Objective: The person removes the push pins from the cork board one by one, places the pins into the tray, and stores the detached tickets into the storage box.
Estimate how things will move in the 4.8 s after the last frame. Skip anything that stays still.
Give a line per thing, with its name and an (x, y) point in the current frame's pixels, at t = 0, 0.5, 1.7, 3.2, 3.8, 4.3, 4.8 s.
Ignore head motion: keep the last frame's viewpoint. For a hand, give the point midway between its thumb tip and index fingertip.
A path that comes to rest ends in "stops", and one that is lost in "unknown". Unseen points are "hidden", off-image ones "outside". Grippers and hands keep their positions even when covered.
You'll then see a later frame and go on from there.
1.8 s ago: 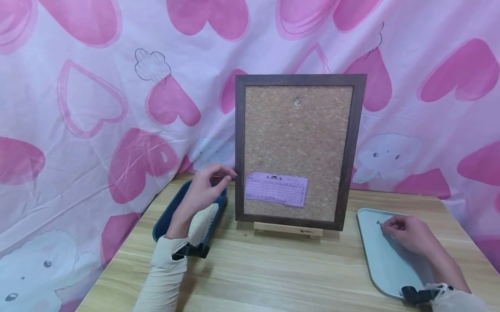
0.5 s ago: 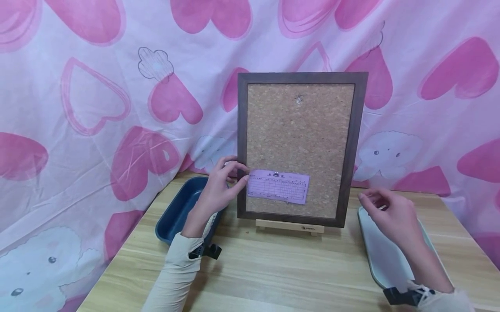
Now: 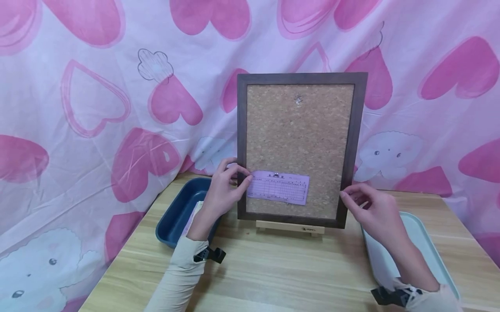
right hand: (345, 197) (323, 198) (287, 183) (278, 177) stops

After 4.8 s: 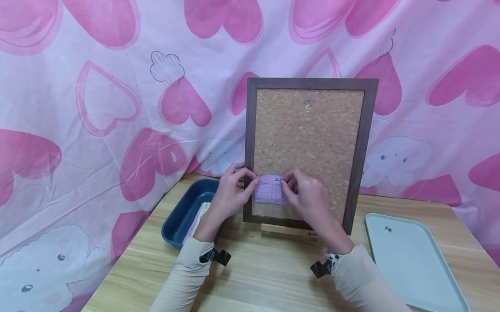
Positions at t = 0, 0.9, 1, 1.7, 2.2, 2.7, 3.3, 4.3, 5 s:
purple paper ticket: (281, 191) (282, 191) (282, 191) (283, 192) (283, 190) (271, 194) (262, 189) (252, 192) (232, 197)
clear push pin: (283, 179) (282, 180) (282, 180) (300, 182) (315, 184) (339, 189) (366, 195) (389, 201) (386, 218)
left hand: (258, 182) (258, 182) (258, 182) (257, 181) (255, 180) (249, 176) (238, 171) (232, 168) (217, 169)
right hand: (285, 183) (285, 184) (285, 184) (305, 185) (320, 188) (344, 192) (372, 198) (393, 206) (389, 222)

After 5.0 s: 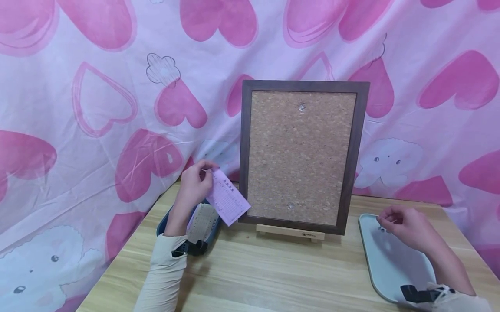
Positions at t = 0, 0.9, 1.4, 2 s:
purple paper ticket: (227, 198) (206, 207) (204, 215) (206, 218)
clear push pin: (379, 218) (381, 227) (381, 229) (385, 231)
left hand: (212, 170) (201, 184) (212, 194) (219, 195)
right hand: (382, 222) (386, 232) (386, 233) (392, 234)

